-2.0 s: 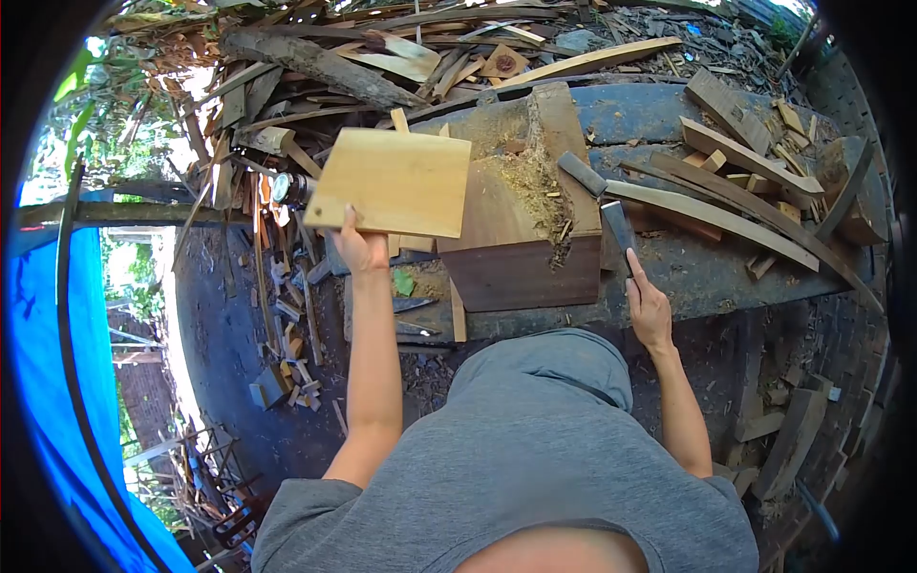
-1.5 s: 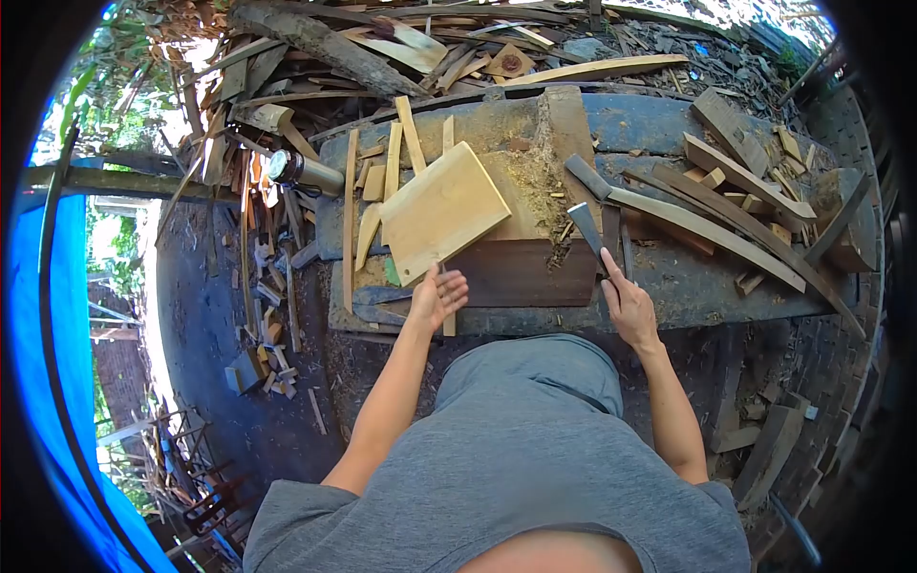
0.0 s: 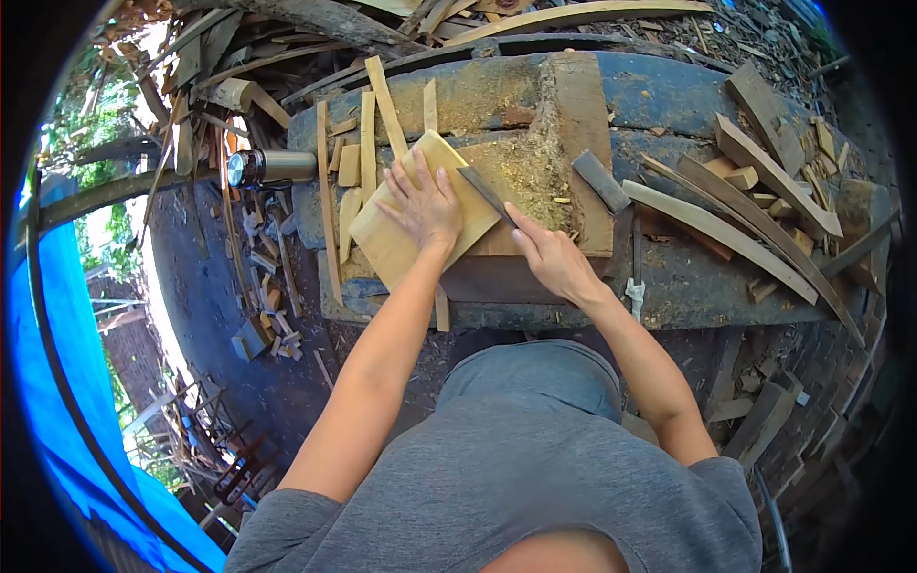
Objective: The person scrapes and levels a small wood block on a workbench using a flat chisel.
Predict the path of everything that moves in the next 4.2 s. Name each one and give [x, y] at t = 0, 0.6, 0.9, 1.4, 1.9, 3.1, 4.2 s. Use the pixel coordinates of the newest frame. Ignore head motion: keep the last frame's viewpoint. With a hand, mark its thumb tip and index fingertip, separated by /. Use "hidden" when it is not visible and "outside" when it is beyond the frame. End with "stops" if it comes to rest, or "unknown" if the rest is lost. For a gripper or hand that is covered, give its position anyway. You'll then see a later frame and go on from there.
light yellow wooden board: [424, 215] [423, 213] [417, 213] [409, 222] [414, 222] [450, 256] [457, 250]
flat chisel with brown wooden handle: [510, 219] [511, 210] [529, 232] [546, 246] [547, 250] [565, 354] [569, 320]
left hand: [441, 171]/[413, 148] [438, 170]/[409, 149] [436, 168]/[406, 150] [509, 252]/[461, 199] [431, 261]/[456, 232] [463, 288]/[479, 237] [467, 280]/[477, 229]
right hand: [519, 235]/[512, 203] [524, 228]/[515, 201] [533, 242]/[523, 213] [553, 261]/[545, 231] [553, 263]/[546, 233] [565, 379]/[561, 324] [575, 334]/[564, 285]

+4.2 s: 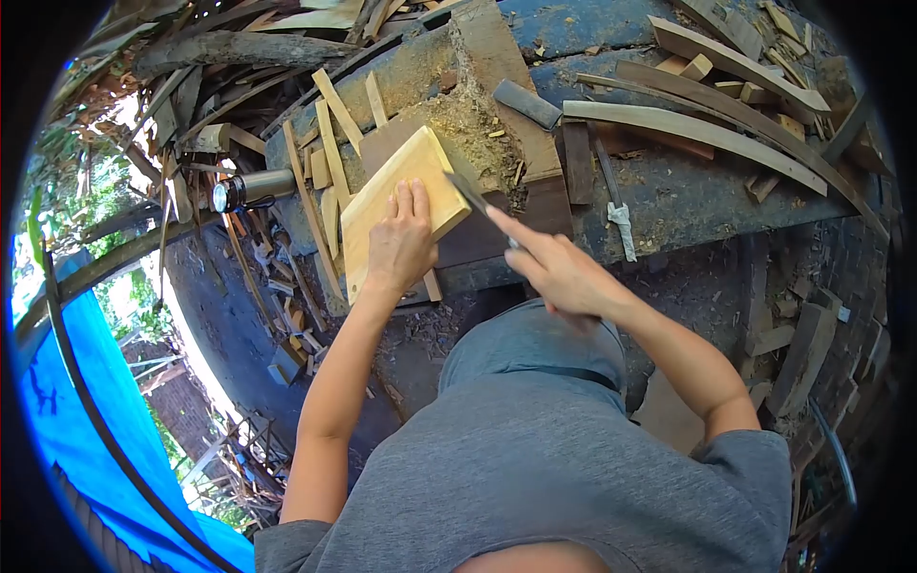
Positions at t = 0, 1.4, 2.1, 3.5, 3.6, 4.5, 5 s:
light yellow wooden board: [400, 205] [392, 204] [405, 221] [396, 223] [394, 223] [389, 210] [392, 210]
flat chisel with brown wooden handle: [509, 236] [489, 203] [507, 243] [473, 201] [480, 215] [486, 228] [484, 238]
left hand: [419, 232]/[413, 181] [415, 232]/[405, 177] [427, 254]/[419, 201] [418, 259]/[410, 202] [418, 259]/[409, 203] [405, 254]/[400, 197] [408, 255]/[404, 197]
right hand: [515, 248]/[497, 204] [485, 199]/[470, 167] [512, 248]/[489, 215] [474, 194]/[455, 174] [482, 206]/[461, 188] [487, 223]/[463, 197] [482, 239]/[459, 206]

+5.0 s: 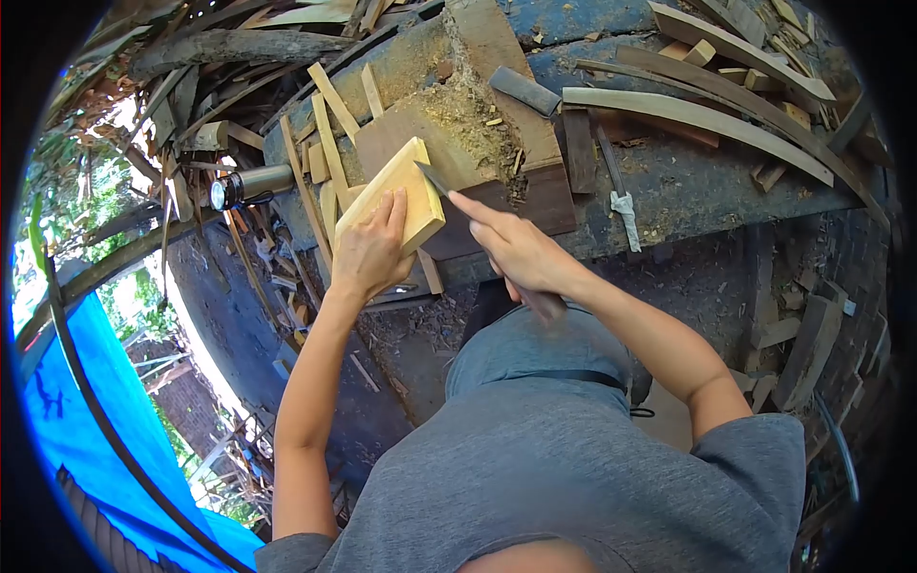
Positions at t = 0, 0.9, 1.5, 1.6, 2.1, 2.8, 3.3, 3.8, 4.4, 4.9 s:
flat chisel with brown wooden handle: [481, 229] [479, 227] [477, 213] [517, 241] [535, 268] [519, 252] [497, 228] [479, 213] stops
left hand: [405, 248]/[399, 189] [400, 248]/[393, 188] [422, 237]/[406, 184] [429, 237]/[412, 188] [429, 239]/[412, 188] [422, 236]/[405, 185] [425, 234]/[407, 182] [415, 236]/[399, 183] [418, 235]/[401, 185] [411, 241]/[396, 191]
right hand: [479, 230]/[455, 197] [470, 215]/[451, 184] [473, 203]/[455, 174] [519, 244]/[493, 214] [539, 276]/[509, 241] [524, 255]/[493, 224] [499, 222]/[472, 196] [479, 205]/[455, 180] [476, 208]/[451, 180] [470, 208]/[448, 183]

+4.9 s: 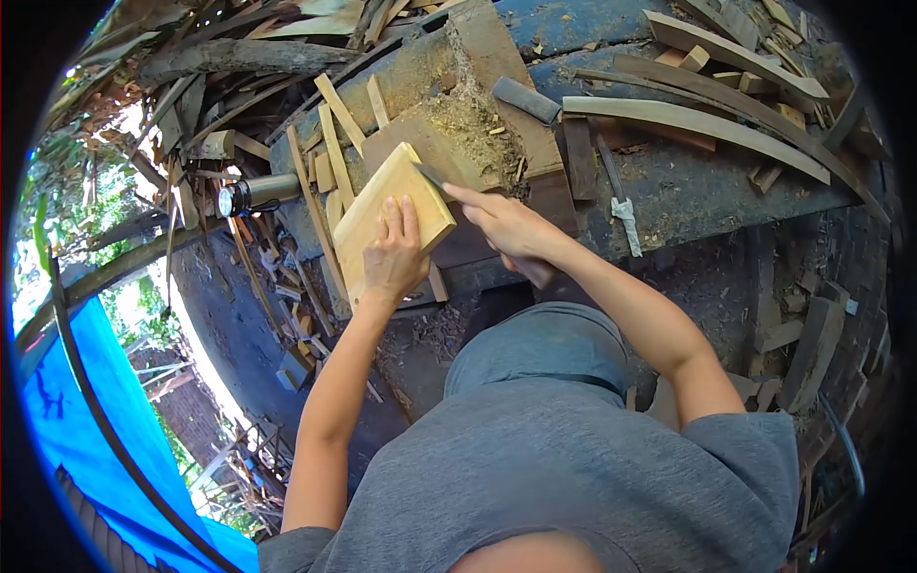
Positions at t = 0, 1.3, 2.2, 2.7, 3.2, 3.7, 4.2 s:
light yellow wooden board: [390, 221] [361, 195] [408, 178] [408, 178] [408, 178] [406, 178] [381, 191]
flat chisel with brown wooden handle: [477, 216] [664, 149] stops
metal file with white wrapped handle: [619, 195] [619, 195] [617, 191] [621, 190] [619, 222] [646, 269] [621, 190]
left hand: [417, 246]/[403, 198] [385, 225]/[372, 177] unknown
right hand: [475, 212]/[453, 189] [667, 169]/[673, 145] [624, 224]/[635, 208] [624, 213]/[636, 202] [620, 248]/[628, 245] [646, 283]/[657, 275] [625, 217]/[628, 183]

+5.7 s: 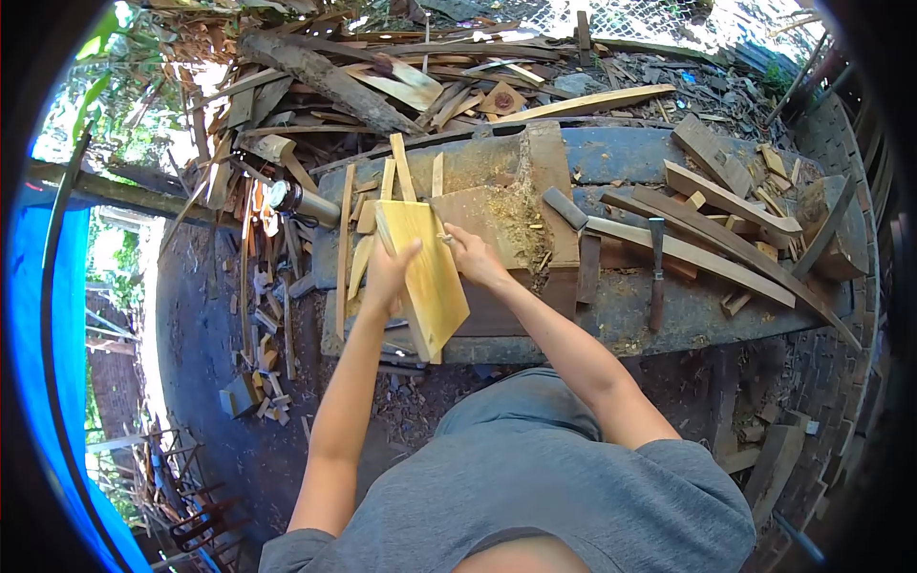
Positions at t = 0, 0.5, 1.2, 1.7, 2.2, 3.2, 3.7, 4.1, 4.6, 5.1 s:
light yellow wooden board: [423, 275] [422, 280] [439, 281] [454, 243] [432, 259] [418, 274] [423, 265] [423, 255] stops
metal file with white wrapped handle: [443, 235] [420, 242] [463, 238] [460, 234] [456, 230] [466, 255] [473, 238] [471, 238] [460, 219] [470, 233]
left hand: [413, 250]/[403, 226] [410, 253]/[401, 226] [436, 285]/[411, 246] [422, 267]/[421, 225] [426, 265]/[426, 226] [427, 275]/[434, 242] [445, 263]/[445, 240] [441, 256]/[441, 235] [435, 249]/[433, 232] [437, 248]/[432, 231]
right hand: [447, 238]/[443, 226] [434, 261]/[427, 239] [466, 242]/[463, 225] [480, 220]/[467, 205] [474, 252]/[463, 226] [491, 290]/[478, 261] [490, 274]/[479, 251] [487, 269]/[475, 246] [475, 246]/[468, 230] [483, 269]/[476, 248]

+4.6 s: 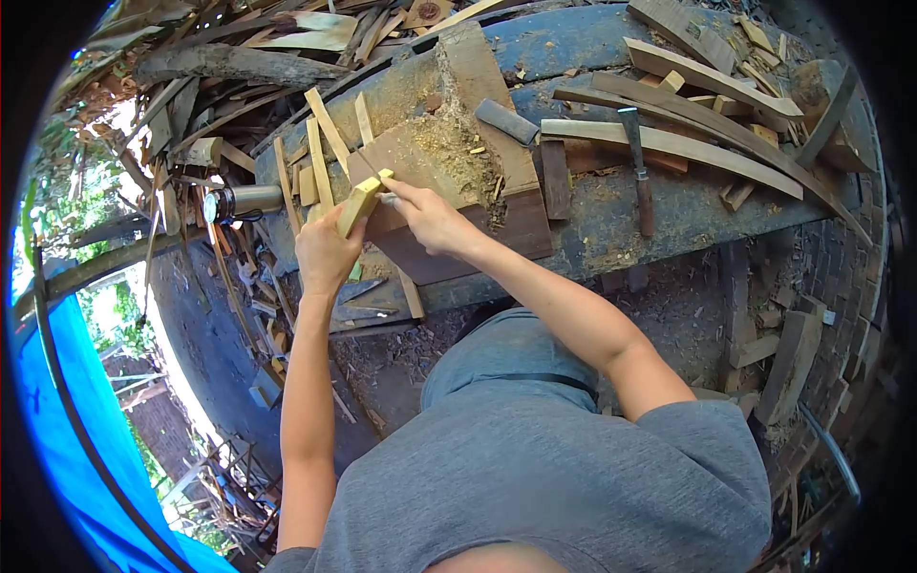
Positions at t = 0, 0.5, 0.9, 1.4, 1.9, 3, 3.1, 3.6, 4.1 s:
metal file with white wrapped handle: [375, 179] [389, 195] [387, 194] [386, 172] [381, 179] [371, 194] [382, 194] [384, 170] [380, 192]
right hand: [400, 207]/[391, 186] [414, 233]/[403, 206] [408, 222]/[396, 198] [406, 198]/[395, 178] [404, 210]/[392, 185] [401, 237]/[384, 204] [403, 222]/[389, 193] [404, 206]/[393, 182] [410, 231]/[393, 204]

